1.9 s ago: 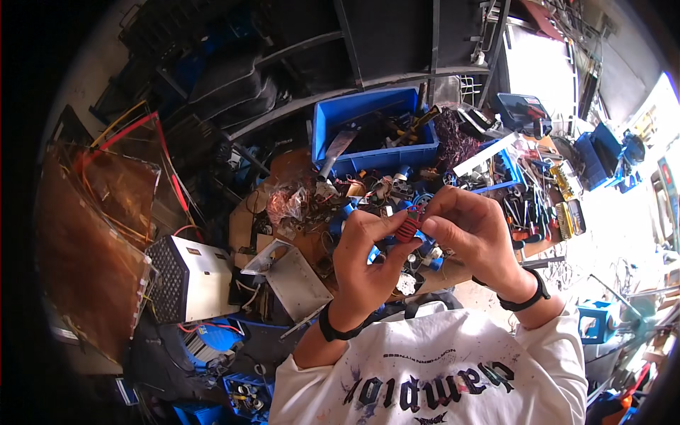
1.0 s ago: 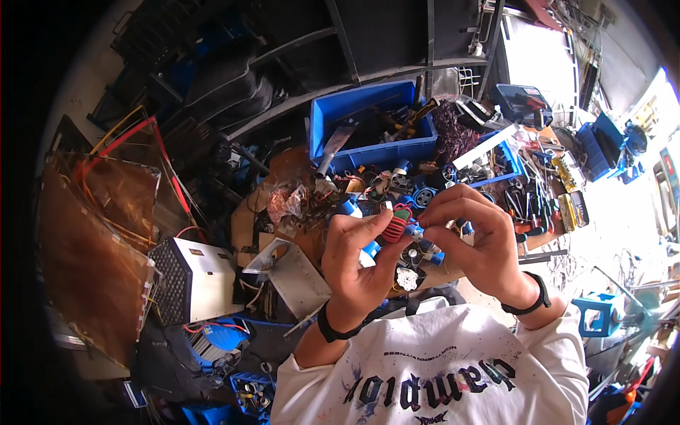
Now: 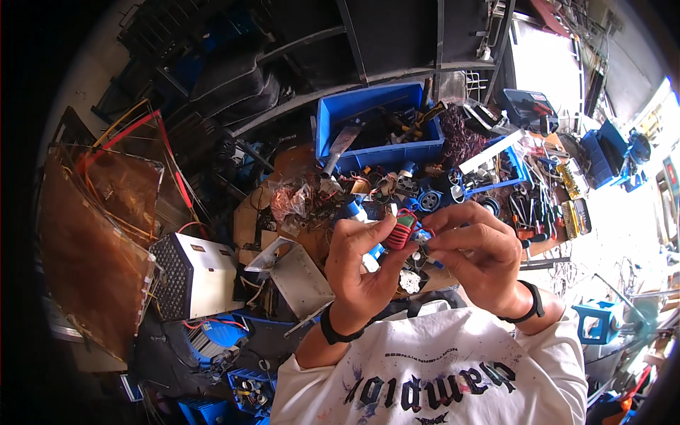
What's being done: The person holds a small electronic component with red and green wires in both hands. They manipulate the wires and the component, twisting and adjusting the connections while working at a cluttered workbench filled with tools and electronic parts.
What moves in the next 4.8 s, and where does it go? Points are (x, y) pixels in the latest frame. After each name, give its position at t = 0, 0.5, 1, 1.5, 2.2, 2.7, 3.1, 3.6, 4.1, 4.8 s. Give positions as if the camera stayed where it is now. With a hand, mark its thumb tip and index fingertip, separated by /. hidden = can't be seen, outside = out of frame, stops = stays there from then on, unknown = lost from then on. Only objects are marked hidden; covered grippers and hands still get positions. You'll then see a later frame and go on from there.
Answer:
green toroid coil with red wire: (402, 229) (402, 230) (410, 226) (408, 227) (412, 229) (420, 226) (426, 233) (430, 238) (435, 237) (415, 213)
right hand: (430, 254)/(433, 243) (427, 256)/(431, 244) (440, 231)/(435, 201) (433, 226)/(428, 205) (421, 242)/(417, 211) (436, 239)/(421, 211) (442, 228)/(438, 219) (448, 239)/(453, 229) (458, 242)/(462, 221) (456, 216)/(457, 207)

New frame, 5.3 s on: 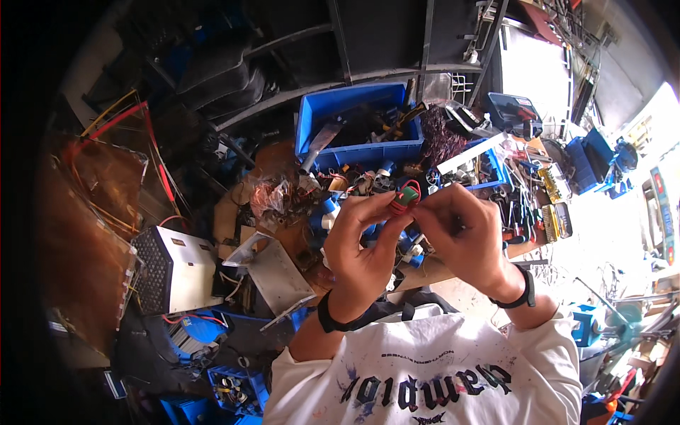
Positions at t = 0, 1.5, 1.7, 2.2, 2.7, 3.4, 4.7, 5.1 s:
green toroid coil with red wire: (405, 198) (533, 195) (531, 194) (535, 190) (538, 200) (531, 214) (543, 238) (541, 230)
left hand: (405, 214)/(391, 193) (523, 210)/(512, 188) (527, 210)/(522, 191) (524, 205)/(514, 183) (523, 214)/(511, 190) (517, 227)/(508, 205) (557, 220)/(559, 215) (554, 214)/(549, 214)
right hand: (417, 213)/(427, 210) (575, 192)/(564, 197) (556, 200)/(543, 203) (577, 169)/(562, 172) (586, 167)/(579, 161) (574, 184)/(561, 178) (571, 207)/(563, 215) (571, 204)/(561, 207)

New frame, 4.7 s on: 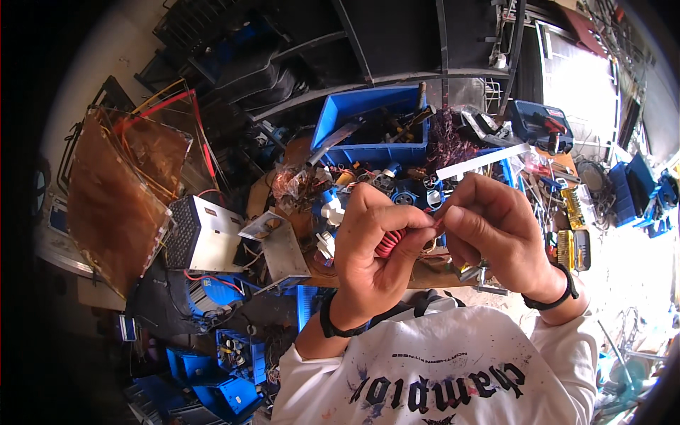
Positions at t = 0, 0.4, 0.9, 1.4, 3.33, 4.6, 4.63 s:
green toroid coil with red wire: (390, 241) (383, 230) (396, 220) (414, 218) (326, 235) (313, 207) (309, 202)
left hand: (432, 226)/(425, 219) (418, 217)/(417, 218) (419, 207)/(428, 215) (404, 194)/(422, 189) (324, 242)/(313, 230) (306, 215)/(304, 197) (306, 214)/(303, 195)
right hand: (447, 212)/(443, 223) (441, 207)/(437, 211) (448, 205)/(443, 212) (444, 224)/(436, 196) (342, 222)/(342, 217) (357, 201)/(351, 207) (366, 194)/(355, 198)

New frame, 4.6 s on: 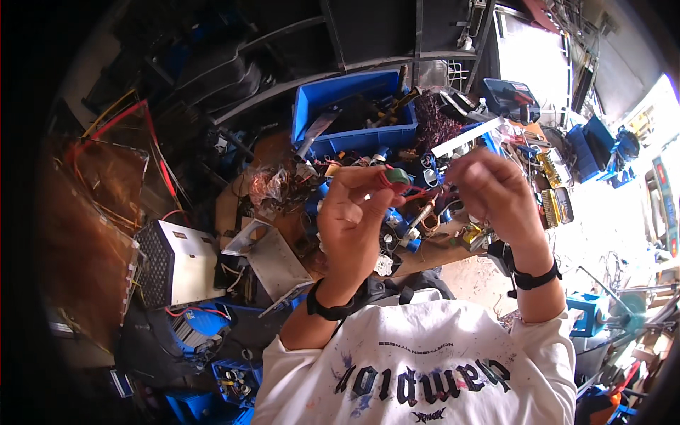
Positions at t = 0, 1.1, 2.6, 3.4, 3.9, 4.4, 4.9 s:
green toroid coil with red wire: (395, 180) (409, 195) (406, 199) (418, 204) (419, 204) (392, 181) (402, 185)
left hand: (392, 194)/(384, 173) (409, 209)/(401, 188) (403, 212)/(394, 193) (410, 215)/(410, 192) (411, 214)/(412, 191) (396, 196)/(387, 165) (399, 198)/(393, 171)
right hand: (475, 162)/(453, 168) (425, 205)/(430, 197) (444, 163)/(439, 166) (437, 196)/(423, 180) (444, 190)/(440, 182) (499, 142)/(488, 145) (427, 202)/(425, 190)

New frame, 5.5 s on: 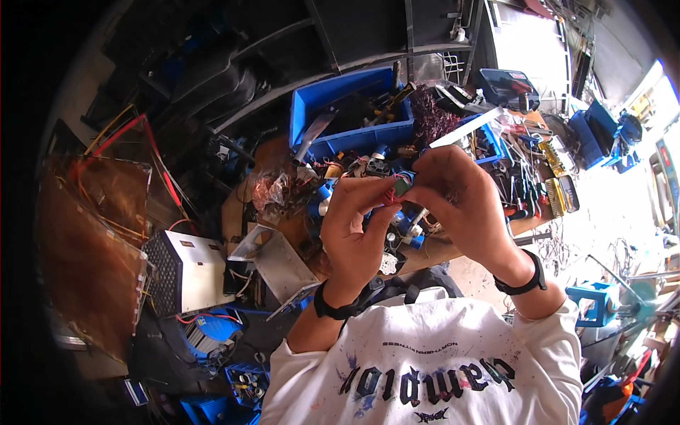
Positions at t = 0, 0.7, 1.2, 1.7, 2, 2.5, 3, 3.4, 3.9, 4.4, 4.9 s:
green toroid coil with red wire: (397, 190) (408, 212) (393, 186) (376, 175) (368, 183) (377, 186) (394, 178) (430, 189) (421, 189) (418, 174) (393, 190)
left hand: (397, 204)/(391, 180) (400, 222)/(397, 201) (396, 204)/(383, 180) (380, 188)/(361, 164) (375, 197)/(352, 175) (382, 202)/(357, 180) (405, 193)/(384, 173) (427, 205)/(418, 187) (419, 210)/(403, 188) (419, 194)/(400, 172) (399, 207)/(377, 188)
right hand: (415, 190)/(418, 167) (422, 201)/(419, 193) (425, 171)/(414, 168) (434, 126)/(428, 142) (435, 86)/(425, 99) (415, 140)/(409, 142) (428, 175)/(427, 170) (436, 197)/(418, 179) (462, 148)/(447, 148) (450, 108)/(461, 140) (439, 98)/(451, 122)

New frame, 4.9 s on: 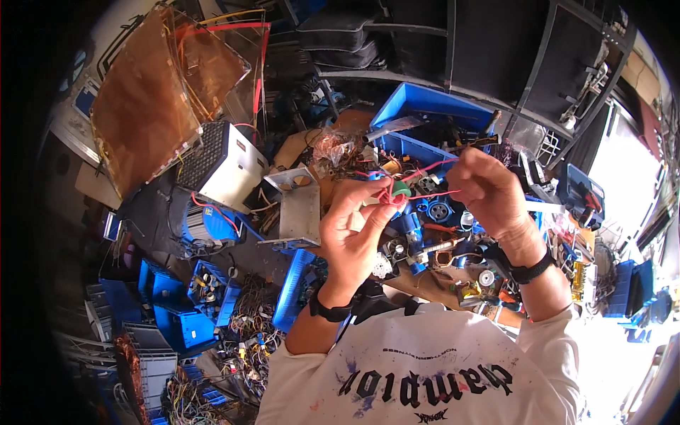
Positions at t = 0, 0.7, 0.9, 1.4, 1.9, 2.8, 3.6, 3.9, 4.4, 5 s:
green toroid coil with red wire: (398, 193) (402, 202) (388, 190) (378, 180) (357, 170) (371, 173) (406, 202) (410, 209) (402, 202) (389, 198)
left hand: (395, 208)/(387, 183) (392, 211)/(388, 182) (382, 202)/(376, 177) (378, 195)/(367, 174) (358, 183)/(348, 162) (370, 188)/(356, 167) (397, 211)/(392, 194) (401, 218)/(397, 197) (392, 213)/(385, 191) (385, 209)/(380, 187)
right hand: (480, 148)/(478, 172) (485, 152)/(470, 157) (499, 147)/(492, 160) (514, 137)/(504, 169) (465, 160)/(461, 159) (416, 189)/(419, 180) (408, 214)/(399, 187) (422, 218)/(423, 199) (424, 187)/(419, 197) (449, 156)/(439, 176)

